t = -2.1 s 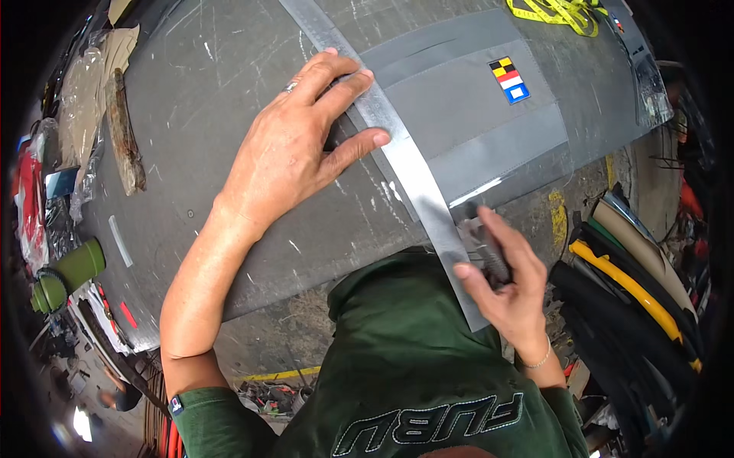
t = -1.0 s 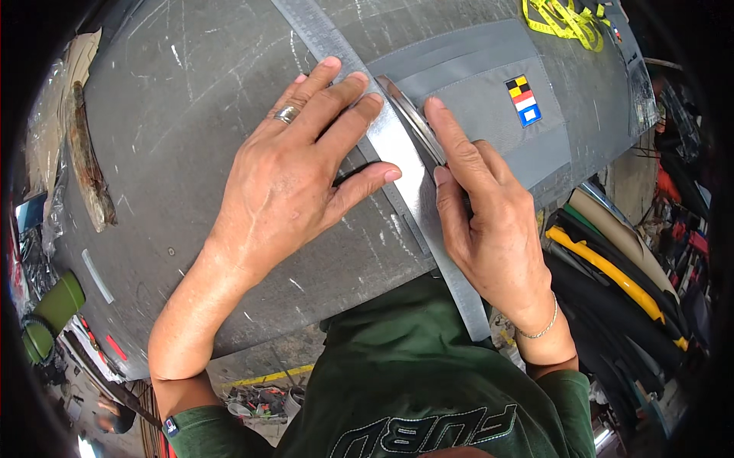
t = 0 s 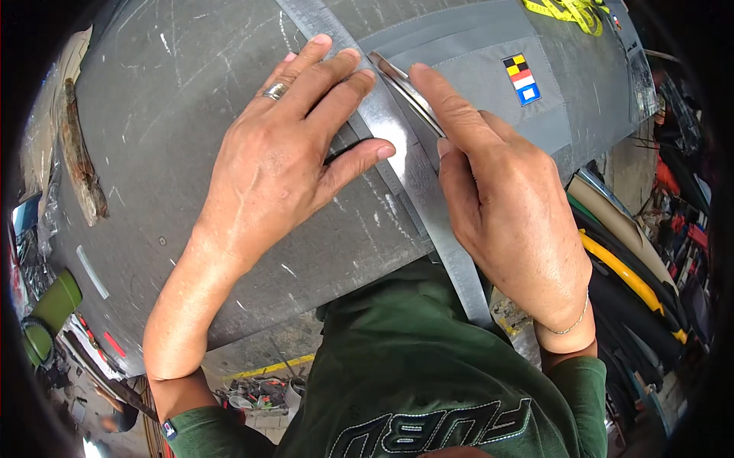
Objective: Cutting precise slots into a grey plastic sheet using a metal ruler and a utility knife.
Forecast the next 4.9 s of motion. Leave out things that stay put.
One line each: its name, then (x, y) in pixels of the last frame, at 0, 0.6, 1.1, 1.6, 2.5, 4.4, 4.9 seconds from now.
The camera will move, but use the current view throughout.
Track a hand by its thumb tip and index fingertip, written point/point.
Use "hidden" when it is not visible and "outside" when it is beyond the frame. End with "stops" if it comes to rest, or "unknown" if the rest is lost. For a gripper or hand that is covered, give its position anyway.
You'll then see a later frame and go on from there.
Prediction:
long metal ruler: (388, 120) (391, 134) (401, 139) (390, 118) hidden (387, 127) (398, 156)
utility knife: (420, 105) (505, 127) (543, 4) (351, 6) (356, 21) (374, 10) (504, 260)
right hand: (465, 156)/(425, 81) (493, 158)/(495, 60) outside unknown

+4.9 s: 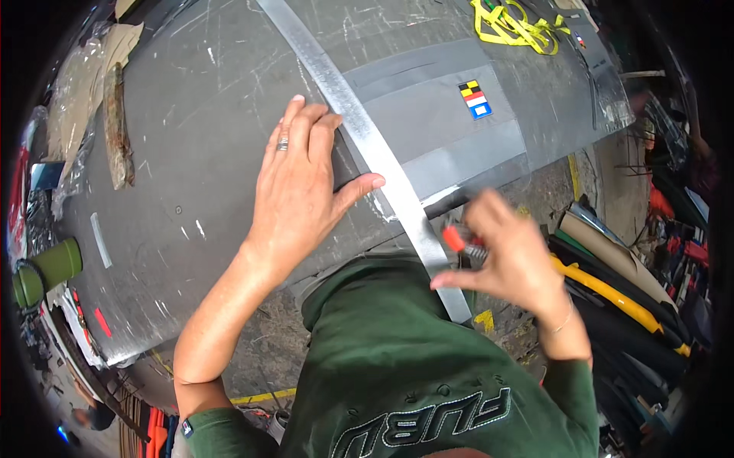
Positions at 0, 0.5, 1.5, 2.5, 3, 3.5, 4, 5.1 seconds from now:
long metal ruler: (369, 140) outside stops
utility knife: (468, 240) (502, 48) hidden hidden hidden (504, 50) (504, 50) hidden
grey plastic sheet with flag patch: (434, 126) (395, 129) (360, 222) (362, 207) (365, 214) (410, 170) (435, 179) (439, 174)
thin grey cut-out strip: hidden hidden (412, 199) (401, 195) (259, 126) hidden hidden (312, 7)
left hand: (382, 184)/(338, 119) (351, 133)/(334, 95) (404, 262)/(412, 202) (399, 237)/(404, 211) (213, 139)/(236, 130) (376, 40)/(362, 16) (399, 197)/(379, 145) (405, 199)/(383, 137)
right hand: (444, 278)/(481, 234) (508, 66)/(518, 48) (436, 248)/(428, 218) (444, 230)/(432, 216) (448, 220)/(440, 198) (489, 126)/(483, 96) (411, 118)/(410, 104) (479, 38)/(494, 21)

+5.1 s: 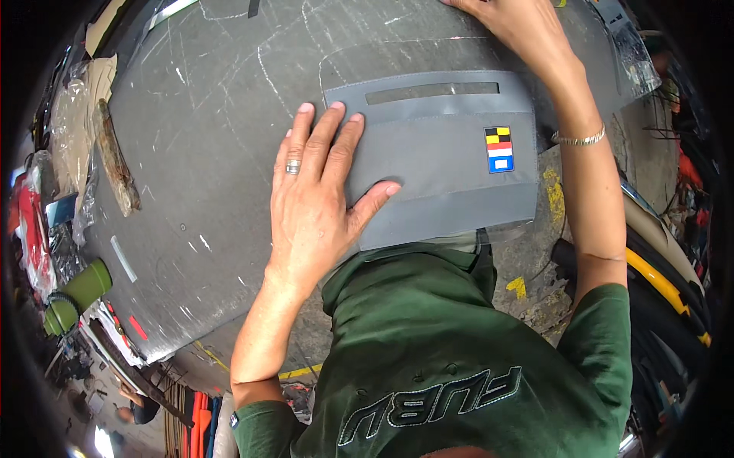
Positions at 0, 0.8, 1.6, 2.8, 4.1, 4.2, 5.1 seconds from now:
utility knife: hidden outside (607, 100) (592, 86) (591, 103) (592, 102) (581, 87)
grey plastic sheet with flag patch: (434, 158) (295, 181) (298, 187) (279, 173) stops
left hand: (397, 189)/(364, 126) (230, 168)/(230, 141) (239, 251)/(211, 227) (232, 264)/(207, 247) (256, 274)/(246, 278) (255, 273)/(243, 278) (268, 240)/(227, 206)
right hand: outside outside (591, 83)/(589, 62) (576, 75)/(596, 58) (603, 93)/(607, 66) (608, 98)/(607, 66) (596, 83)/(616, 62)

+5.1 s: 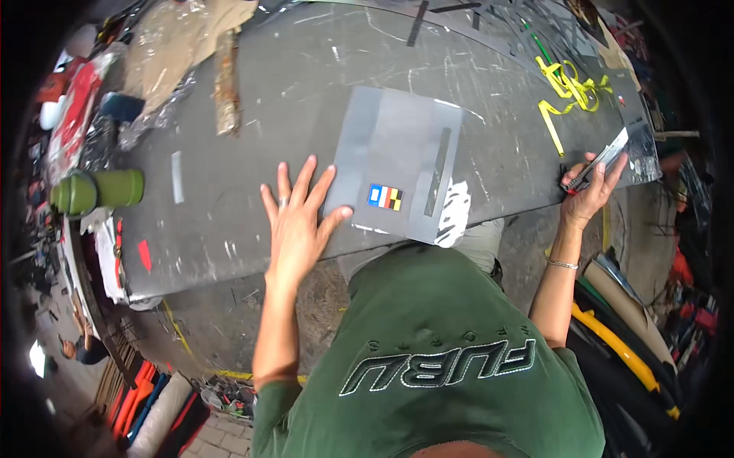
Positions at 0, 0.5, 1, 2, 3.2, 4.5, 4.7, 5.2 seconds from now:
long metal ruler: (436, 19) (436, 19) (486, 37) hidden (468, 175) stops
utility knife: (593, 165) (543, 78) (527, 40) (603, 69) (516, 216) (512, 224) stops
left hand: (347, 213)/(324, 171) (397, 153)/(382, 117) (400, 185)/(386, 111) (405, 188)/(404, 119) (432, 137)/(421, 89) unknown
right hand: (602, 162)/(620, 149) (532, 82)/(542, 76) (517, 58)/(525, 42) unknown

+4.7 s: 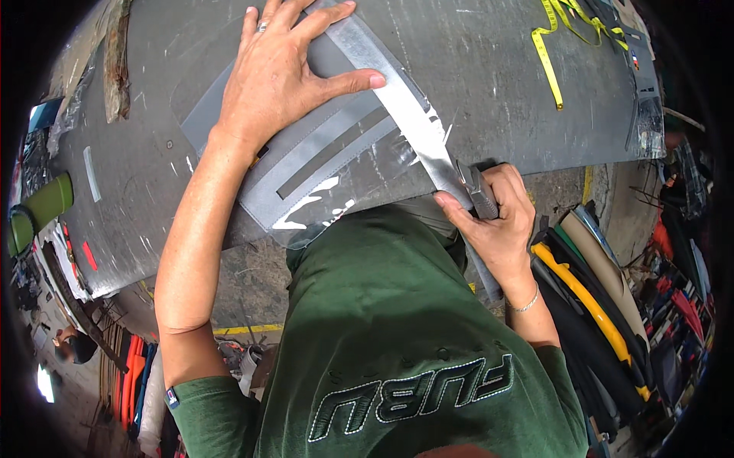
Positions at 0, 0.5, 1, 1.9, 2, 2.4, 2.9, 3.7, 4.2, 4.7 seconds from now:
long metal ruler: (409, 117) (413, 121) (418, 133) (423, 137) (420, 134) (420, 130) (408, 112) stops
utility knife: (481, 192) (480, 192) (481, 178) (491, 165) (488, 166) (490, 173) (421, 144) (409, 126) (408, 125) (419, 141)
grey plastic sheet with flag patch: (305, 131) (303, 126) (297, 131) (305, 134) (307, 129) (311, 147) stops
left hand: (381, 85)/(345, 10) (381, 84)/(346, 8) (380, 80)/(338, 22) (379, 75)/(380, 13) (383, 80)/(386, 22) (394, 84)/(407, 17) (396, 94)/(423, 28) unknown
right hand: (445, 197)/(481, 186) (447, 193)/(482, 184) (442, 187)/(480, 178) (447, 180)/(488, 177) (446, 182)/(488, 178) (460, 183)/(490, 161) (449, 192)/(421, 129) (453, 201)/(421, 123) (460, 204)/(420, 126) (461, 204)/(425, 131)

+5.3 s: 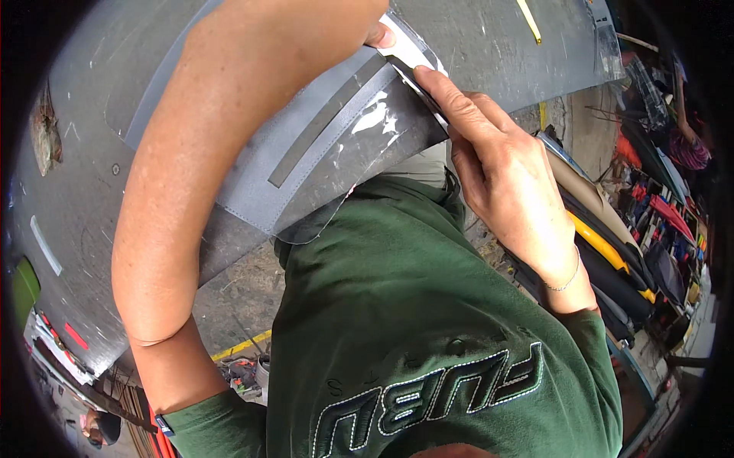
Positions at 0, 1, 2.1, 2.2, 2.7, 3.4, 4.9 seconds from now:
long metal ruler: (409, 50) (454, 53) (568, 121) (568, 121) (568, 121) (568, 121) (473, 5)
utility knife: (422, 92) (502, 142) (491, 88) (506, 97) (519, 118) (482, 154) (537, 132)
grey plastic sheet with flag patch: (292, 120) (281, 117) (340, 188) (350, 188) (339, 154) (324, 103) (279, 85)
left hand: (380, 26)/outside (343, 92)/(335, 9) (379, 132)/(372, 57) (399, 135)/(392, 77) (313, 81)/(307, 83) outside (254, 209)/(212, 135)
right hand: (472, 144)/(427, 72) (486, 149)/(515, 148) (400, 121)/(436, 107) (411, 121)/(440, 108) (467, 130)/(484, 111) (467, 159)/(477, 147) (527, 127)/(525, 131)

